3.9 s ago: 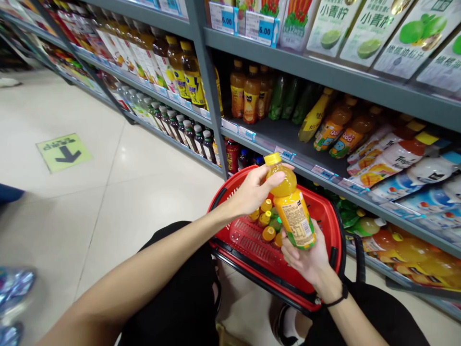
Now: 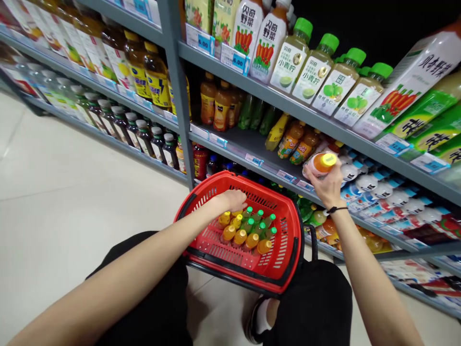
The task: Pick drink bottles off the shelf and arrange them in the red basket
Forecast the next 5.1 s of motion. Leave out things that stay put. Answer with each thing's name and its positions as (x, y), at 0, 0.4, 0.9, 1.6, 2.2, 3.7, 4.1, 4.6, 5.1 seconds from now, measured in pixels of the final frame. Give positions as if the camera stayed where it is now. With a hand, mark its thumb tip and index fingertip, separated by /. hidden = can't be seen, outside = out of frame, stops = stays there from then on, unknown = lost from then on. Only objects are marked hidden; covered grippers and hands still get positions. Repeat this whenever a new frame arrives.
pink-label Tropicana juice bottle: (321, 165) (284, 203) (264, 190) (260, 203) (264, 196) (263, 213) (263, 213) (251, 203) (249, 194)
left hand: (247, 204)/(241, 204) (275, 232)/(273, 212) (279, 198)/(270, 178) (271, 206)/(267, 185) (272, 191)/(261, 184) (279, 223)/(276, 205) (278, 224)/(275, 206) (248, 167)/(249, 176) (225, 154)/(245, 163)
right hand: (306, 167)/(325, 153) (284, 197)/(296, 191) (270, 200)/(254, 208) (272, 208)/(266, 209) (291, 209)/(286, 206) (259, 213)/(256, 213) (259, 212)/(251, 215) (264, 208)/(245, 227) (266, 210)/(261, 208)

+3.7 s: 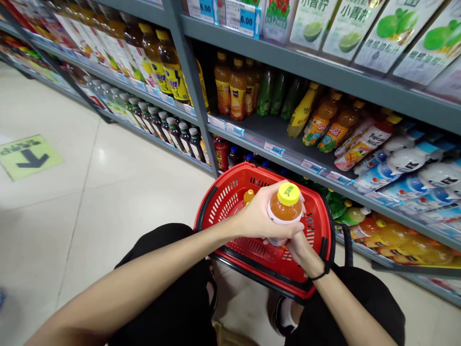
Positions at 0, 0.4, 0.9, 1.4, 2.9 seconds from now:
pink-label Tropicana juice bottle: (284, 213) (284, 213) (269, 200) (267, 189) (280, 202)
left hand: (304, 231)/(301, 206) (303, 232)/(299, 207) (266, 158)/(267, 168) (239, 143)/(263, 153) (268, 164)/(271, 173)
right hand: (279, 213)/(276, 211) (279, 211)/(271, 212) (285, 206)/(264, 227) (288, 210)/(282, 205) (305, 205)/(268, 227)

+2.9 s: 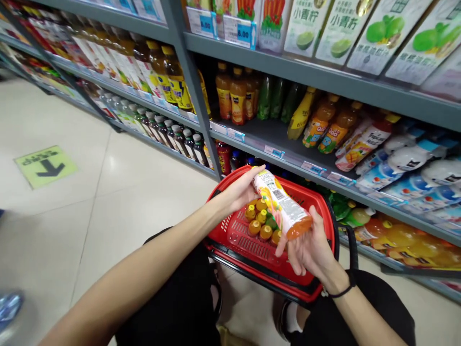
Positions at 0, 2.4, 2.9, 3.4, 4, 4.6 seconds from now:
pink-label Tropicana juice bottle: (279, 203) hidden hidden (286, 259) stops
pink-label Tropicana juice bottle: (364, 144) (374, 135) (377, 144) (367, 186) (285, 194) (289, 195)
left hand: (268, 166)/(271, 175) (373, 149)/(367, 139) (371, 150)/(365, 126) (407, 161)/(372, 139) (279, 178)/(277, 160) (289, 199)/(282, 165)
right hand: (304, 206)/(268, 228) (294, 258)/(289, 254) (300, 249)/(294, 248) (331, 185)/(310, 192) (285, 208)/(267, 212) (294, 203)/(278, 204)

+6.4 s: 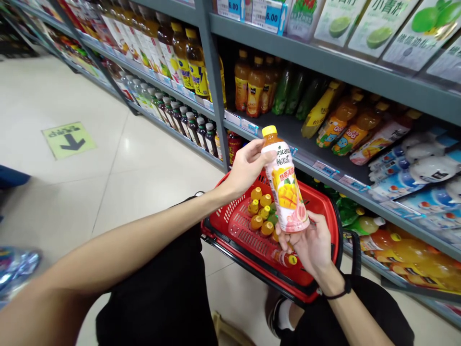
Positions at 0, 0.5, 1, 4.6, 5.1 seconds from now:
pink-label Tropicana juice bottle: (284, 181) (278, 181) (276, 180) (269, 249) (269, 249)
left hand: (277, 153)/(274, 146) (269, 145)/(272, 150) (267, 142)/(271, 151) unknown
right hand: (305, 209)/(283, 220) (300, 211)/(282, 216) (288, 216)/(301, 197) (366, 125)/(375, 128) (356, 133)/(366, 131)

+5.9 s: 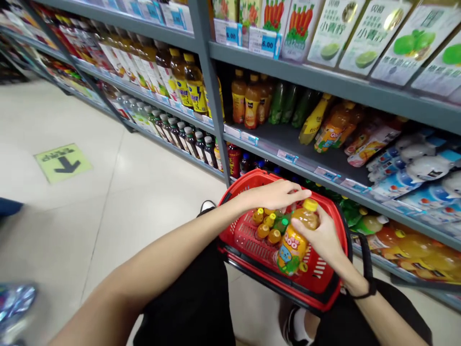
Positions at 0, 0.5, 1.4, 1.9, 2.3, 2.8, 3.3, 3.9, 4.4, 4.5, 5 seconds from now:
orange Qoo juice bottle: (297, 239) (313, 244) (310, 214) (311, 212) (303, 206) (302, 206) (301, 206) (297, 191) stops
left hand: (309, 193)/(297, 206) (324, 204)/(305, 207) (311, 196)/(318, 180) (317, 195)/(317, 181) (314, 192)/(314, 185) (310, 190)/(309, 186) (309, 180)/(301, 187) (288, 158)/(282, 177) (284, 157)/(285, 176) (284, 158)/(286, 174) (286, 155)/(292, 169)
right hand: (291, 217)/(300, 210) (312, 216)/(299, 218) (317, 217)/(290, 223) (319, 214)/(290, 222) (292, 229)/(296, 212) (290, 229)/(298, 212) (294, 228)/(296, 214) (321, 211)/(303, 203) (311, 216)/(319, 194) (307, 220)/(321, 195) (304, 224)/(320, 199)

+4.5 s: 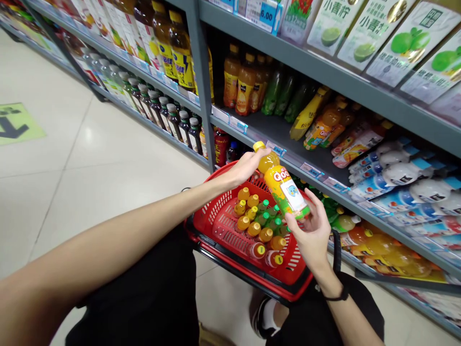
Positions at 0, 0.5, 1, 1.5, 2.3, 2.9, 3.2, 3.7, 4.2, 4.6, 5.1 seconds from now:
orange Qoo juice bottle: (282, 183) (279, 184) (277, 185) (274, 187) (275, 186) (273, 189) (274, 189) (273, 191) (272, 194) (279, 198) (279, 188)
left hand: (271, 148)/(272, 166) (273, 144)/(278, 162) (275, 146)/(277, 162) (268, 150)/(271, 162) (263, 148)/(268, 157) (263, 148)/(270, 159) (269, 149)/(275, 159) (267, 149)/(271, 157) (271, 152)/(275, 163) (275, 164)/(274, 175) unknown
right hand: (287, 213)/(304, 190) (283, 218)/(303, 193) (279, 219)/(303, 194) (273, 219)/(302, 192) (285, 218)/(304, 199) (277, 222)/(299, 201) (277, 222)/(304, 199) (278, 223)/(296, 204) (283, 218)/(285, 201) (301, 202)/(279, 211) (287, 218)/(310, 195)

